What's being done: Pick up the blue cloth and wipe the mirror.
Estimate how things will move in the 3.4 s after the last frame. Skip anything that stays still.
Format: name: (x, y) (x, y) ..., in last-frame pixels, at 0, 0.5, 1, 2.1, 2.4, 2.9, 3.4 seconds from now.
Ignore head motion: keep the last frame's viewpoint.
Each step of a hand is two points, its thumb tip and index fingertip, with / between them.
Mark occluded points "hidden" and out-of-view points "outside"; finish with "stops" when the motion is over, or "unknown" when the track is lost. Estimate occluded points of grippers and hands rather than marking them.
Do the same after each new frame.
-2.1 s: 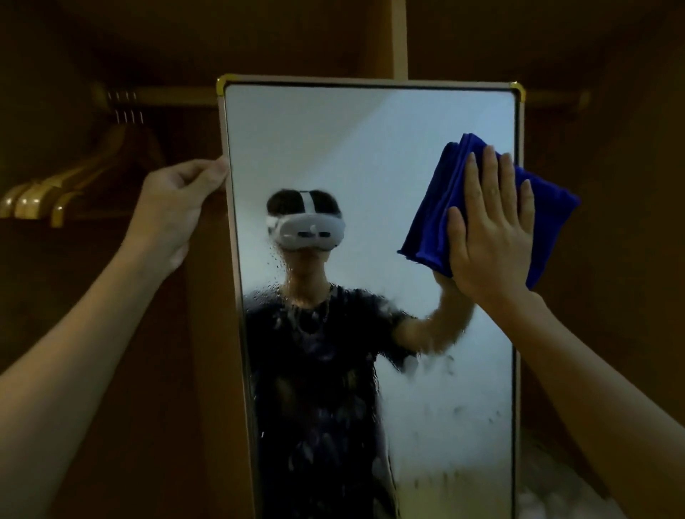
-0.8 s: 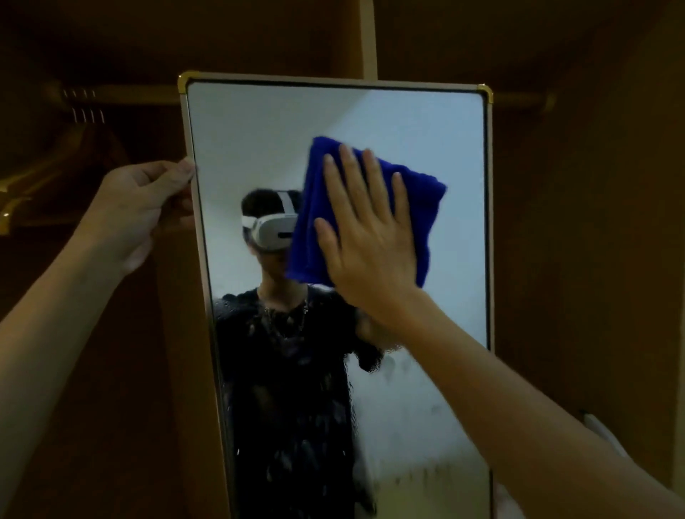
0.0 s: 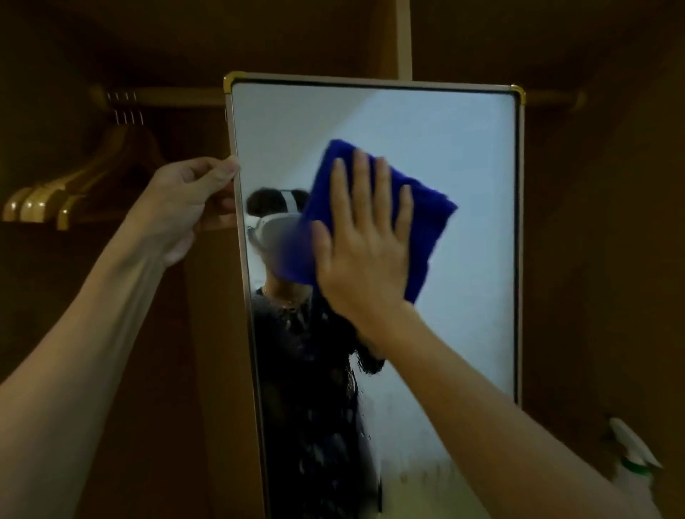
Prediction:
blue cloth: (369, 222) (353, 241) (491, 246) (296, 297) (340, 292) (484, 286) (304, 278)
left hand: (232, 158)/(247, 172) (236, 159)/(250, 172) (239, 177)/(248, 180) (243, 262)/(260, 265) (245, 260)/(257, 265) (243, 262)/(253, 271) (238, 260)/(255, 270)
right hand: (323, 220)/(349, 166) (313, 248)/(325, 193) (467, 243)/(492, 198) (251, 305)/(264, 249) (299, 299)/(308, 245) (459, 279)/(484, 235) (257, 282)/(268, 227)

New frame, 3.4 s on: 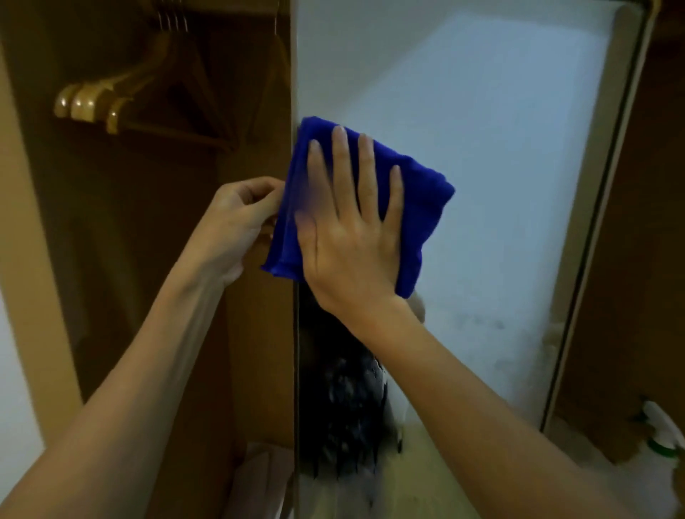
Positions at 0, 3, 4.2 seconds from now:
blue cloth: (359, 208) (531, 339) (419, 382)
left hand: (292, 180)/(308, 193) (282, 297)/(288, 303) (304, 306)/(314, 318)
right hand: (309, 205)/(327, 145) (497, 337)/(527, 295) (377, 385)/(386, 340)

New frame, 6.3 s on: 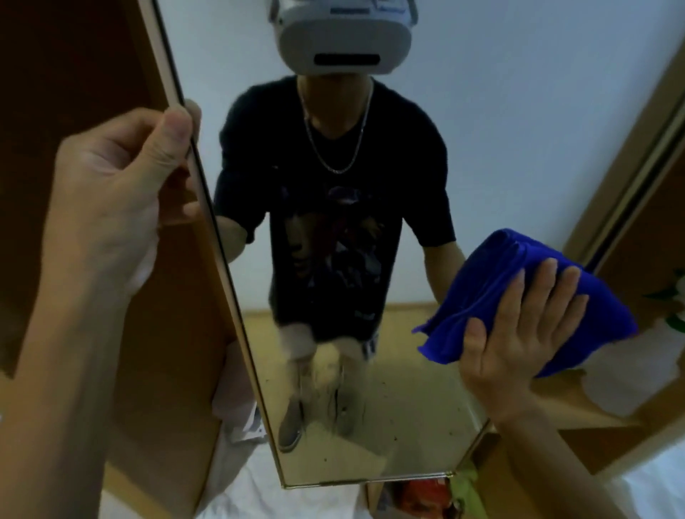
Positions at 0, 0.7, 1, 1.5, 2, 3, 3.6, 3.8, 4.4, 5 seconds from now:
blue cloth: (522, 306) (311, 329) (427, 331) (519, 327) (508, 344) (308, 383) (480, 373) (428, 386) (324, 393) (327, 429)
left hand: (173, 104)/(197, 127) (187, 99)/(213, 131) (180, 106)/(213, 125) (182, 106)/(214, 130) (241, 330)/(268, 350) (237, 345)/(256, 338) (237, 354)/(258, 353) (237, 353)/(257, 353) (246, 370)/(267, 356) (251, 420)/(280, 422)
right hand: (479, 310)/(529, 266) (272, 335)/(262, 287) (378, 334)/(391, 291) (475, 328)/(517, 285) (477, 349)/(519, 312) (267, 389)/(269, 356) (462, 371)/(498, 345) (406, 382)/(437, 354) (291, 396)/(297, 367) (287, 429)/(288, 400)

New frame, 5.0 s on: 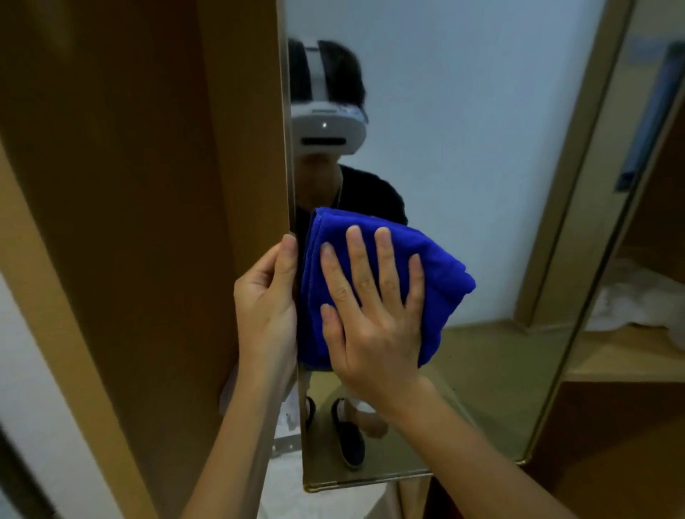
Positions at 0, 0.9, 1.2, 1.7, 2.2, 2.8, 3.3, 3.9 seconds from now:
blue cloth: (378, 289) (548, 307) (438, 314) (503, 314) (526, 377) (347, 378) (536, 382) (527, 419)
left hand: (293, 241)/(327, 253) (295, 232)/(319, 267) (292, 237)/(311, 239) (294, 235)/(312, 258) (297, 308)/(317, 320) (295, 328)/(301, 316) (300, 328)/(303, 306) (299, 364)/(309, 351)
right hand: (328, 295)/(334, 243) (533, 297)/(570, 255) (397, 304)/(420, 258) (468, 307)/(492, 262) (498, 370)/(524, 334) (312, 380)/(315, 341) (505, 376)/(526, 337) (501, 416)/(525, 382)

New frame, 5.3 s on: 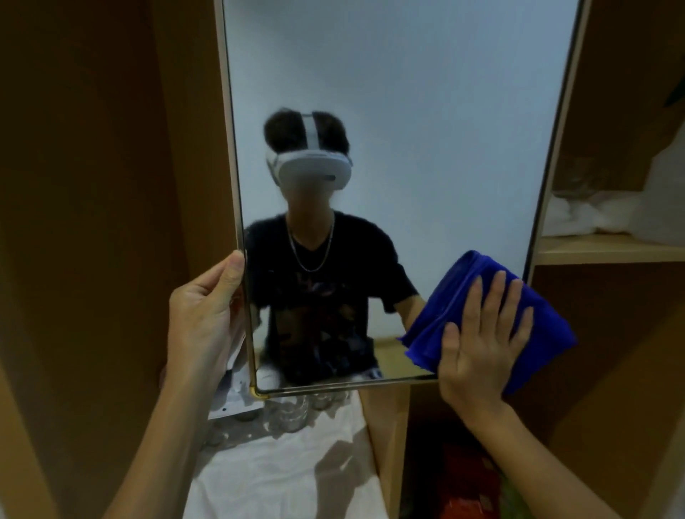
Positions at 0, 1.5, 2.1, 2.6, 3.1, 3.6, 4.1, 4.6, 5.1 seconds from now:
blue cloth: (489, 324) (314, 282) outside outside outside outside outside outside outside
left hand: (241, 262)/(254, 258) (205, 205)/(257, 213) outside outside outside outside outside outside outside
right hand: (456, 315)/(485, 275) (279, 290)/(266, 231) outside outside outside outside outside outside outside

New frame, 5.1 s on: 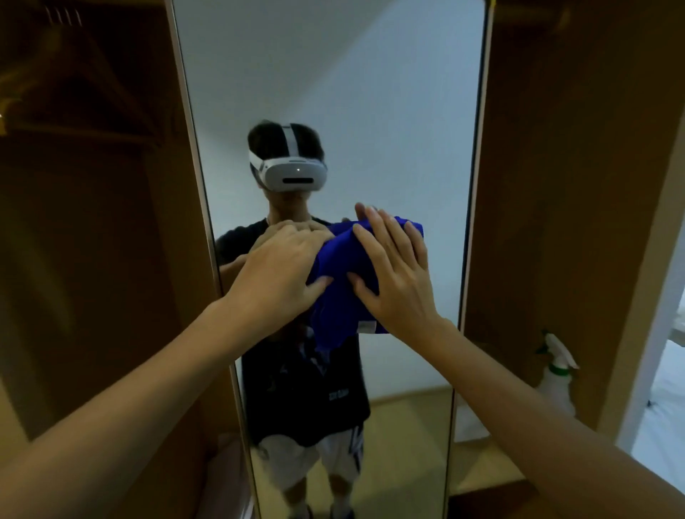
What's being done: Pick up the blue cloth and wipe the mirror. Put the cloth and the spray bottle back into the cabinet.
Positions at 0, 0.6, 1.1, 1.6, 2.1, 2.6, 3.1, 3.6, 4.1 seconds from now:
blue cloth: (359, 278) (437, 404) (526, 516) (485, 465) (469, 461) (476, 458) (502, 449) (493, 445) (493, 445)
white spray bottle with green collar: (553, 390) (553, 390) (553, 390) (553, 390) (553, 390) (553, 390) (553, 390) (553, 407) (542, 409)
left hand: (335, 277)/(337, 239) (410, 378)/(426, 354) (505, 497)/(503, 492) (472, 449)/(477, 454) (451, 433)/(443, 415) (488, 423)/(464, 394) (509, 422)/(480, 388) (567, 418)/(534, 396) (543, 412)/(548, 411)
right hand: (352, 262)/(363, 222) (434, 372)/(450, 367) (553, 484)/(555, 480) (526, 441)/(513, 430) (509, 456)/(498, 434) (492, 424)/(479, 394) (531, 415)/(518, 378) (577, 356)/(580, 334) (560, 367)/(554, 369)

